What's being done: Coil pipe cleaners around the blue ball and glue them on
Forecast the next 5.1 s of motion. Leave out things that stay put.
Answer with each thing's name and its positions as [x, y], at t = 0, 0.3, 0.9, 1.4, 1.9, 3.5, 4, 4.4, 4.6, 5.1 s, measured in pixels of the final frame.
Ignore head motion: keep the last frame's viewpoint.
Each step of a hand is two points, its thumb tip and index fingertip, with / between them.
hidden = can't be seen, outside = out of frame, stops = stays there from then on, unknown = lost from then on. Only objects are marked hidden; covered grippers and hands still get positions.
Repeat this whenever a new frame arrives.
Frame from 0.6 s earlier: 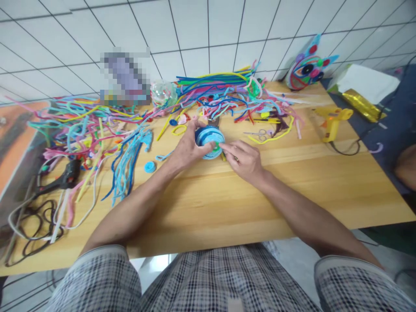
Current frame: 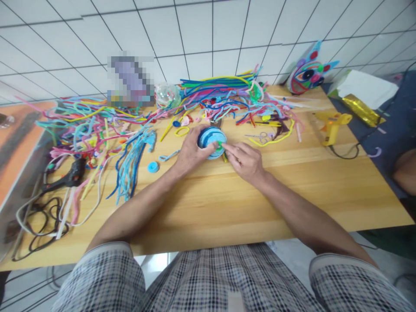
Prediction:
blue pipe-cleaner-wrapped ball: [212, 142] [212, 141] [214, 143] [215, 141] [214, 142] [212, 151] stops
yellow glue gun: [333, 124] [333, 124] [333, 124] [333, 124] [333, 124] [333, 124] [333, 124] [345, 117] [359, 109] [263, 153]
left hand: [216, 145]/[210, 128] [217, 144]/[210, 127] [219, 146]/[213, 127] [222, 151]/[214, 125] [221, 150]/[211, 126] [215, 153]/[208, 135] [218, 157]/[213, 137] [221, 159]/[214, 137] [223, 161]/[214, 137] [223, 163]/[214, 137]
right hand: [230, 151]/[218, 145] [227, 151]/[219, 144] [223, 149]/[221, 143] [224, 148]/[222, 143] [223, 149]/[222, 141] [350, 123]/[370, 113] unknown

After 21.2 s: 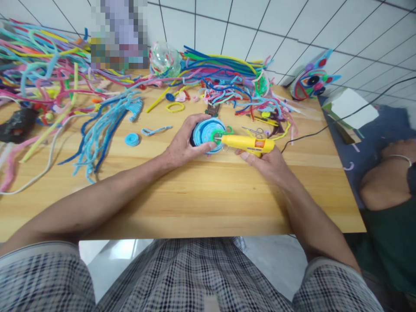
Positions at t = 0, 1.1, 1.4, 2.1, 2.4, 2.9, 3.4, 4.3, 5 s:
yellow glue gun: [248, 143] [326, 140] [322, 141] stops
left hand: [216, 148]/[210, 119] [214, 146]/[209, 120] [215, 146]/[210, 121] [215, 148]/[212, 121] [215, 148]/[213, 121] [215, 148]/[213, 122] [217, 151]/[213, 121] [213, 148]/[213, 122] [209, 142]/[210, 133]
right hand: [237, 155]/[236, 152] [312, 142]/[311, 143] [325, 139]/[343, 134] [218, 131]/[220, 132] [217, 134]/[221, 136] [219, 135]/[224, 140] [219, 135]/[223, 141] [217, 135]/[222, 140] [213, 137]/[218, 136]

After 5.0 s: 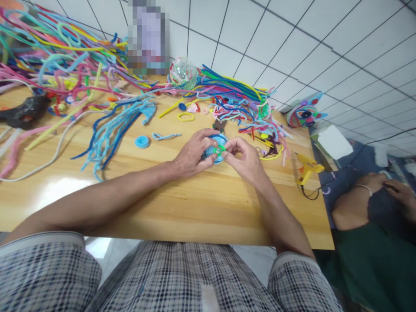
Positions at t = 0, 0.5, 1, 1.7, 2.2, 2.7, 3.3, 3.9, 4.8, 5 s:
right hand: [220, 153]/[225, 152] [222, 154]/[224, 149] [223, 153]/[218, 150] stops

